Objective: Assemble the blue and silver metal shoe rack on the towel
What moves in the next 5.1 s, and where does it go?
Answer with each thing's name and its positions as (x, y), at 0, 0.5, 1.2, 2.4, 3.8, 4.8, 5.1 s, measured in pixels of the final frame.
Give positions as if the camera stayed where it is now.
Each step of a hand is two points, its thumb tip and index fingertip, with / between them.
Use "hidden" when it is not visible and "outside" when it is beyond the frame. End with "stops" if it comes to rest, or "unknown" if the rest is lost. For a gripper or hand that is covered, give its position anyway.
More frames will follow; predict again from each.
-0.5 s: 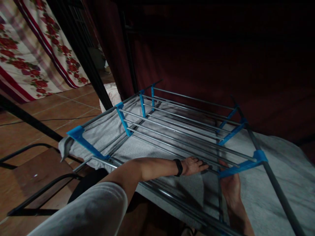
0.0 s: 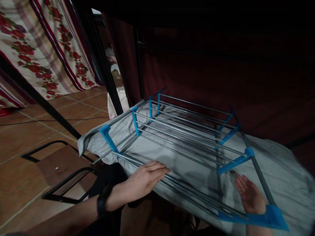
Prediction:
thin silver metal rod: hidden hidden (146, 185) (148, 181) (149, 181) (152, 178) (162, 176)
left hand: (163, 178)/(173, 173) (118, 162)/(118, 158) (116, 160)/(115, 156) (111, 146)/(115, 143) (114, 147)/(119, 141) (117, 146)/(120, 144) (117, 146)/(120, 144)
right hand: (250, 181)/(237, 173) (207, 235)/(201, 221) (118, 156)/(120, 154) (126, 155)/(117, 144) (126, 155)/(120, 146) (129, 157)/(128, 148) (154, 166)/(158, 165)

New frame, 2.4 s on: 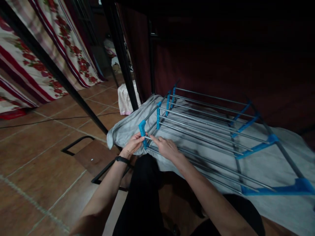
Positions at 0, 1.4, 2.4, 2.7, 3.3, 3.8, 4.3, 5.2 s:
thin silver metal rod: (202, 161) (202, 161) (205, 158) (205, 158) (206, 158) (209, 161) stops
left hand: (146, 138)/(146, 135) (148, 138)/(149, 134) (149, 138)/(150, 135) (150, 137)/(150, 136) (150, 138)/(151, 136) (151, 137)/(151, 135) (147, 142)/(145, 138) (150, 146)/(150, 143)
right hand: (160, 144)/(150, 136) (160, 144)/(152, 138) (164, 146)/(161, 139) (186, 153)/(186, 153) (186, 152)/(186, 150) (187, 173)/(182, 166) (200, 170)/(197, 164) (180, 155)/(174, 151)

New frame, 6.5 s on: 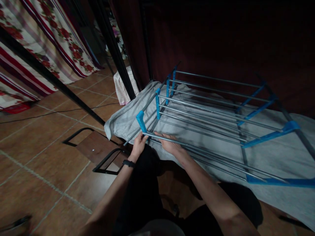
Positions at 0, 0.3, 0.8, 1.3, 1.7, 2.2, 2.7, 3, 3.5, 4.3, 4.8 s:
thin silver metal rod: (207, 155) (207, 155) (207, 155) (207, 155) (207, 155) (207, 155) (209, 152) (215, 154) (222, 164) (217, 161) (214, 157)
left hand: (148, 136)/(149, 133) (148, 137)/(149, 132) (148, 137)/(149, 133) (148, 137)/(148, 133) (148, 137)/(149, 133) (149, 138)/(149, 134) (150, 138)/(149, 135) (152, 136)/(151, 133) (151, 136)/(148, 129) (148, 132)/(147, 124) (148, 134)/(149, 129)
right hand: (161, 140)/(155, 134) (162, 141)/(155, 135) (163, 142)/(155, 136) (163, 142)/(156, 136) (162, 143)/(155, 137) (163, 143)/(156, 137) (163, 143)/(157, 138) (162, 141)/(157, 136) (166, 154)/(161, 147) (164, 140)/(156, 133) (164, 140)/(156, 133)

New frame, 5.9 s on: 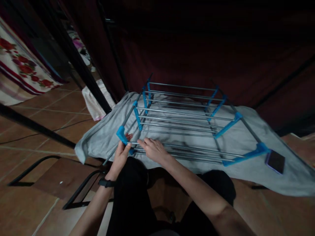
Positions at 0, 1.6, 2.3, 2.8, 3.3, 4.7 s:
thick silver metal pole: (121, 136) (121, 124) (114, 123) (100, 124) (89, 105) (175, 147)
left hand: (132, 144)/(130, 136) (116, 151)/(116, 148) (106, 152)/(109, 152) (100, 157)/(106, 151) (92, 154)/(97, 150) unknown
right hand: (145, 147)/(138, 143) (230, 179)/(233, 168) (181, 185)/(175, 181) (173, 193)/(165, 190) (173, 195)/(163, 193) (246, 148)/(238, 148)

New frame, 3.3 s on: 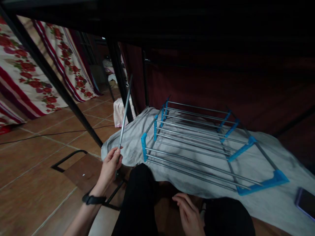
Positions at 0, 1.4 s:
thick silver metal pole: (125, 113) (189, 158)
right hand: (181, 204)/(172, 199) (256, 168)/(248, 168)

